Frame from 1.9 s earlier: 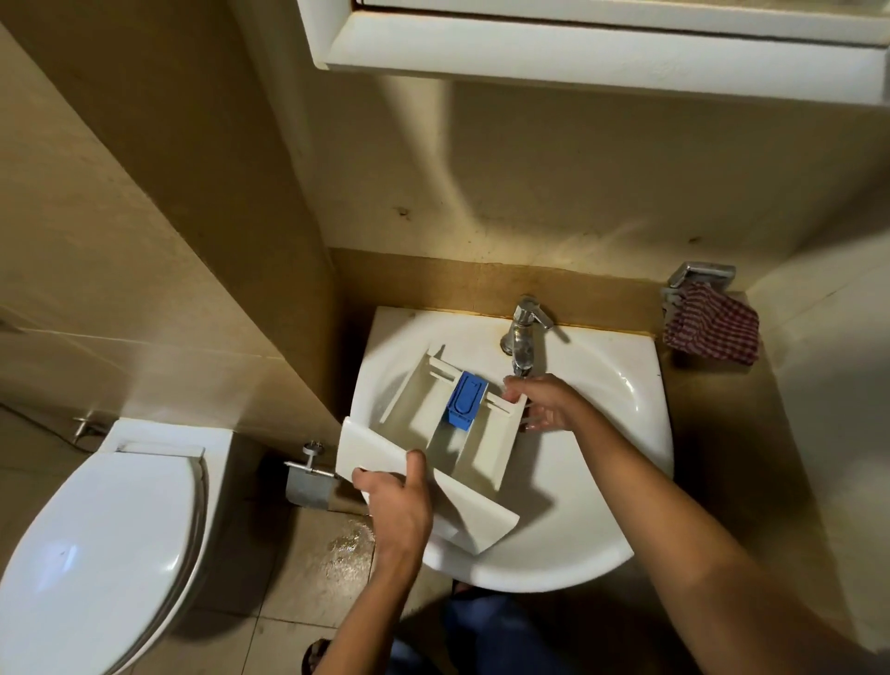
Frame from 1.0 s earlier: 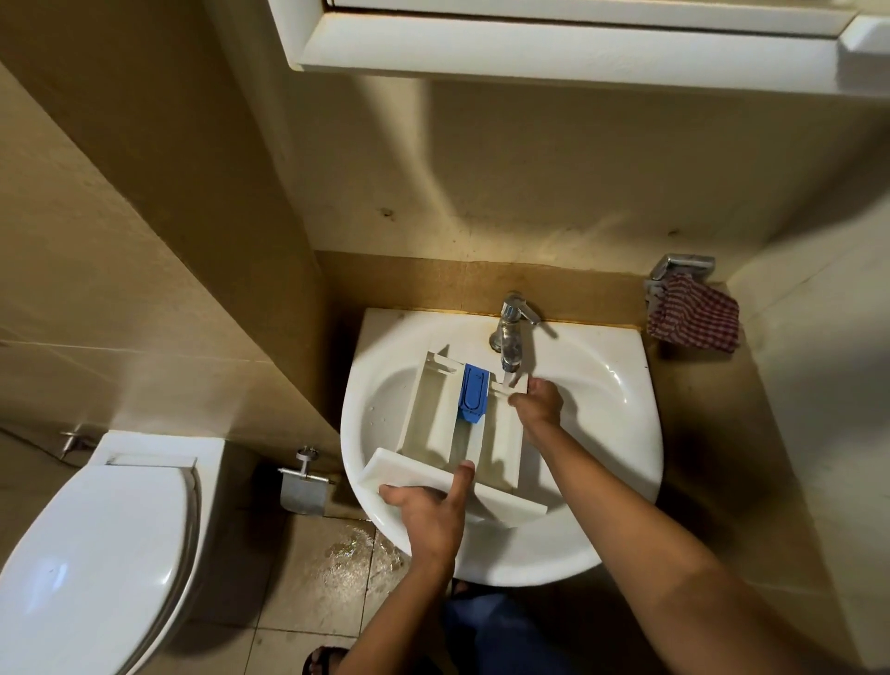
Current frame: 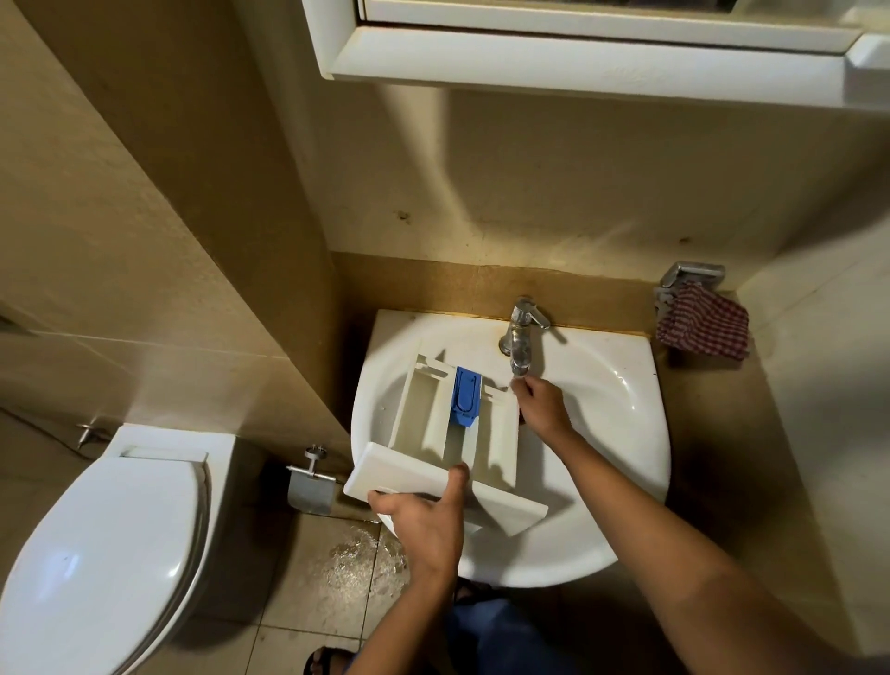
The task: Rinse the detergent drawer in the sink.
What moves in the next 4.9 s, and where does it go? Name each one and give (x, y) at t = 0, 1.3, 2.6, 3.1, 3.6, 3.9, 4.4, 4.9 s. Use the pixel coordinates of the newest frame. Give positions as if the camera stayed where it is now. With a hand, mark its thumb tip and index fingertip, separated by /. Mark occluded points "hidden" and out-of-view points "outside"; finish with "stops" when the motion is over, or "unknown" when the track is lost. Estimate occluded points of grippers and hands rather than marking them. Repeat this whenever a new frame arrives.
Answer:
white plastic detergent drawer: (452, 447) (524, 443) (503, 469) (502, 474) (512, 464) (512, 465) (506, 455) (495, 469)
left hand: (463, 467)/(395, 476) (487, 498)/(446, 422) (449, 376)/(430, 397) (463, 405)/(449, 409) (455, 399)/(448, 409) (459, 402)/(444, 416) (469, 413)/(445, 417) (451, 416)/(430, 417)
right hand: (517, 382)/(519, 402) (599, 399)/(594, 412) (531, 425)/(543, 432) (537, 424)/(541, 430) (506, 384)/(505, 379) (507, 386)/(505, 378) (508, 434)/(511, 403) (515, 428)/(516, 449)

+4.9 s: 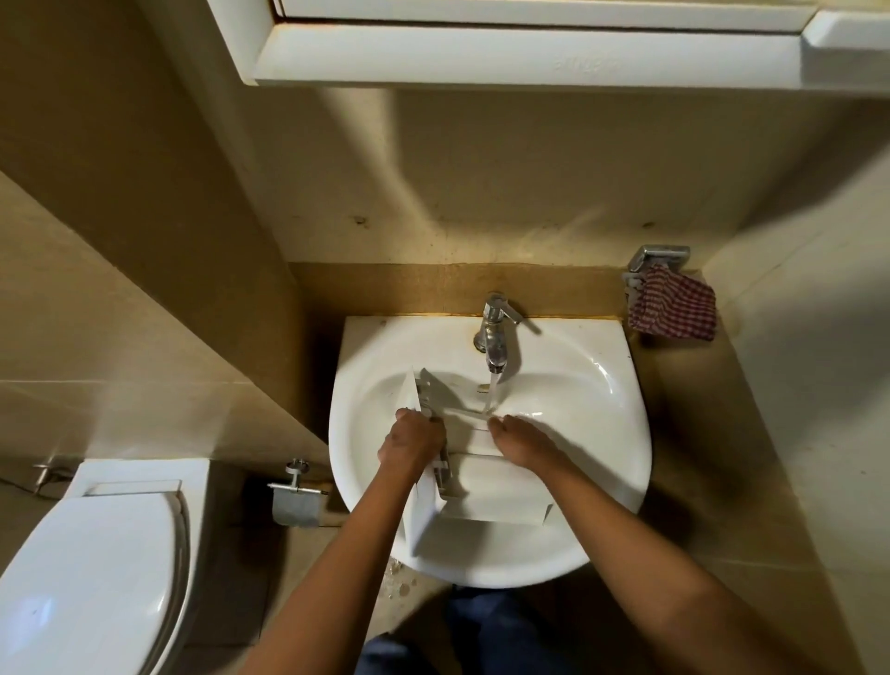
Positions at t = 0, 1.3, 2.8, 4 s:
right hand: (498, 425)/(500, 447) (462, 429)/(449, 405) (486, 381)/(484, 370) (489, 489)/(497, 458)

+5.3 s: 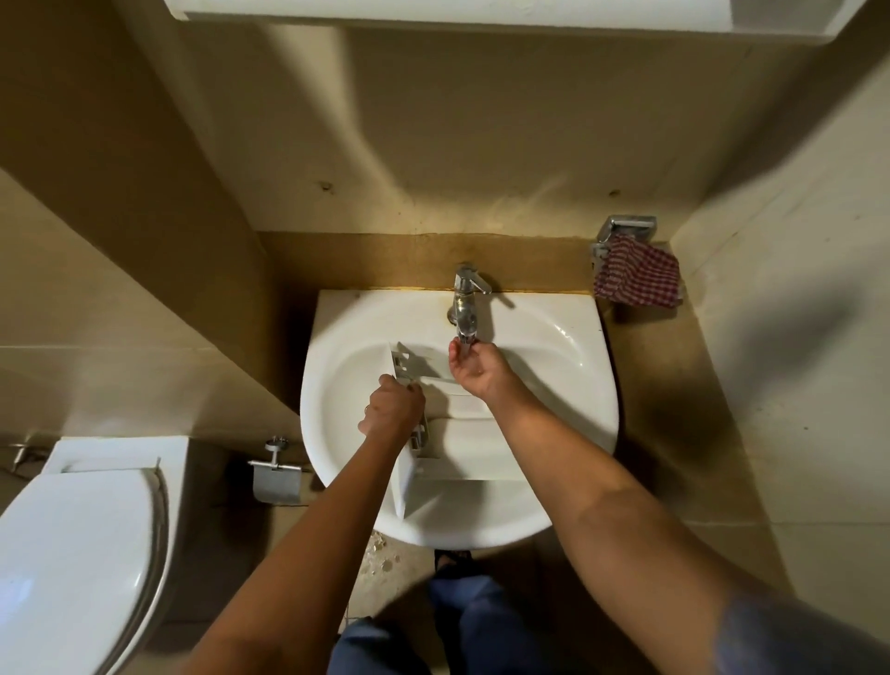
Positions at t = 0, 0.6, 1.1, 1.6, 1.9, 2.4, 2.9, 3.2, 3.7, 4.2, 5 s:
right hand: (462, 345)/(456, 339) (439, 394)/(424, 395) (454, 414)/(461, 392) (461, 405)/(448, 404) (474, 347)/(467, 346) (458, 359)/(456, 349) (440, 466)/(428, 414) (490, 474)/(493, 410) (489, 378)/(481, 369) (461, 350)/(456, 336) (434, 479)/(439, 417)

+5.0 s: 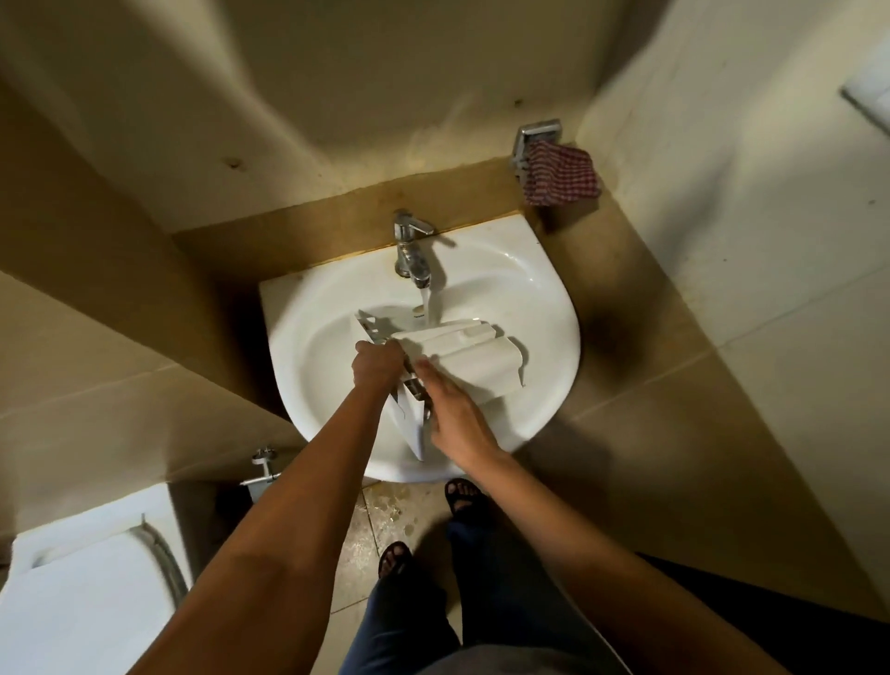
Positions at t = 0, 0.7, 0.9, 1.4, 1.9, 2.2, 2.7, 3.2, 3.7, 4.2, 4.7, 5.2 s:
right hand: (435, 417)/(422, 361) (501, 331)/(495, 327) (445, 301)/(436, 300) (421, 294)/(412, 291) (419, 363)/(414, 349) (454, 347)/(439, 335) (454, 353)/(483, 333) (470, 352)/(495, 333) (433, 298)/(427, 295) (418, 298)/(411, 290) (409, 350)/(394, 329) (424, 338)/(431, 308)

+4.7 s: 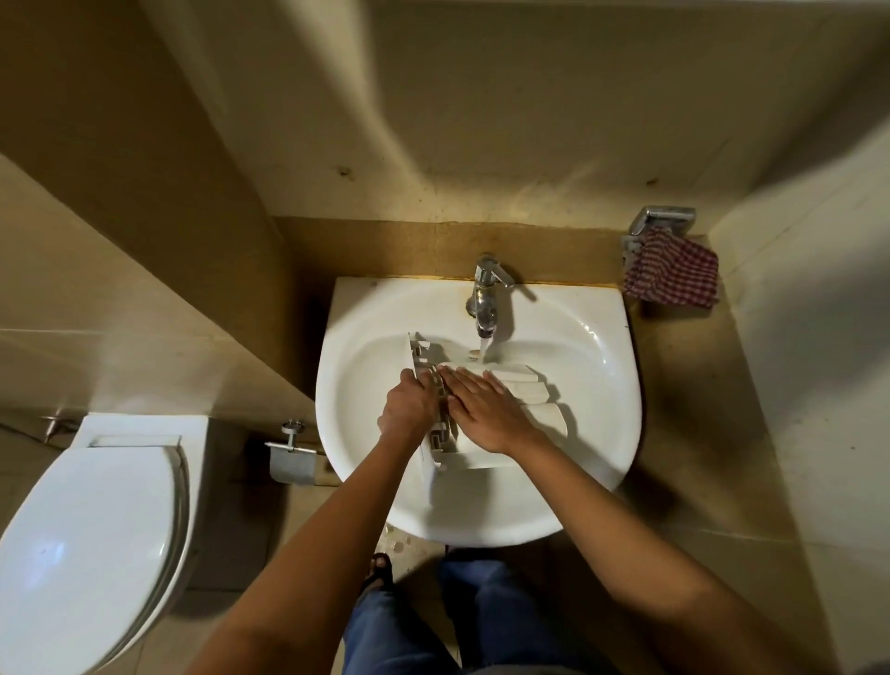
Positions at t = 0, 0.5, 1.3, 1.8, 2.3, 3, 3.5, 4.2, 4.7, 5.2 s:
white plastic detergent drawer: (483, 419) (487, 415) (476, 422) (479, 420) (477, 422) (476, 424) (476, 426) (475, 424) (468, 438) (488, 437)
left hand: (422, 377)/(415, 382) (424, 381)/(421, 386) (427, 381)/(420, 403) stops
right hand: (448, 395)/(443, 366) (469, 386)/(489, 356) (478, 346)/(474, 337) (449, 412)/(440, 384) (473, 420)/(464, 385) (484, 342)/(477, 334) (464, 356)/(461, 354) (525, 432)/(526, 395) (520, 422)/(528, 430) (525, 394)/(535, 388)

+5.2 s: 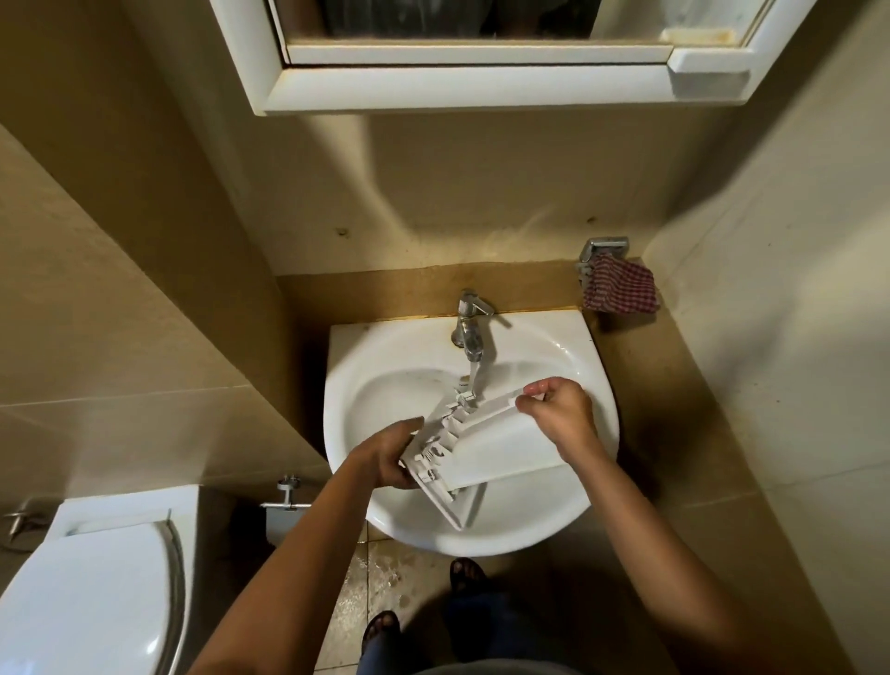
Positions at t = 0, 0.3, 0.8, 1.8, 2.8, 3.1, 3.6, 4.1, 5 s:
white plastic detergent drawer: (489, 445) (503, 451) (496, 451) (491, 439) (511, 440) (513, 442) (504, 442) (471, 444) (445, 450)
left hand: (427, 427)/(438, 447) (429, 462)/(445, 456) (416, 412)/(430, 411) (444, 364)/(458, 369) (475, 366)/(472, 368) (475, 372)/(479, 365) (475, 382)/(468, 364) (426, 382)/(421, 370) (392, 393)/(388, 382)
right hand: (516, 401)/(523, 395) (531, 410)/(531, 403) (521, 438)/(526, 429) (509, 369)/(496, 357) (522, 363)/(510, 363) (525, 364)/(512, 363) (520, 370)/(507, 369) (464, 371)/(475, 378) (493, 369)/(481, 368)

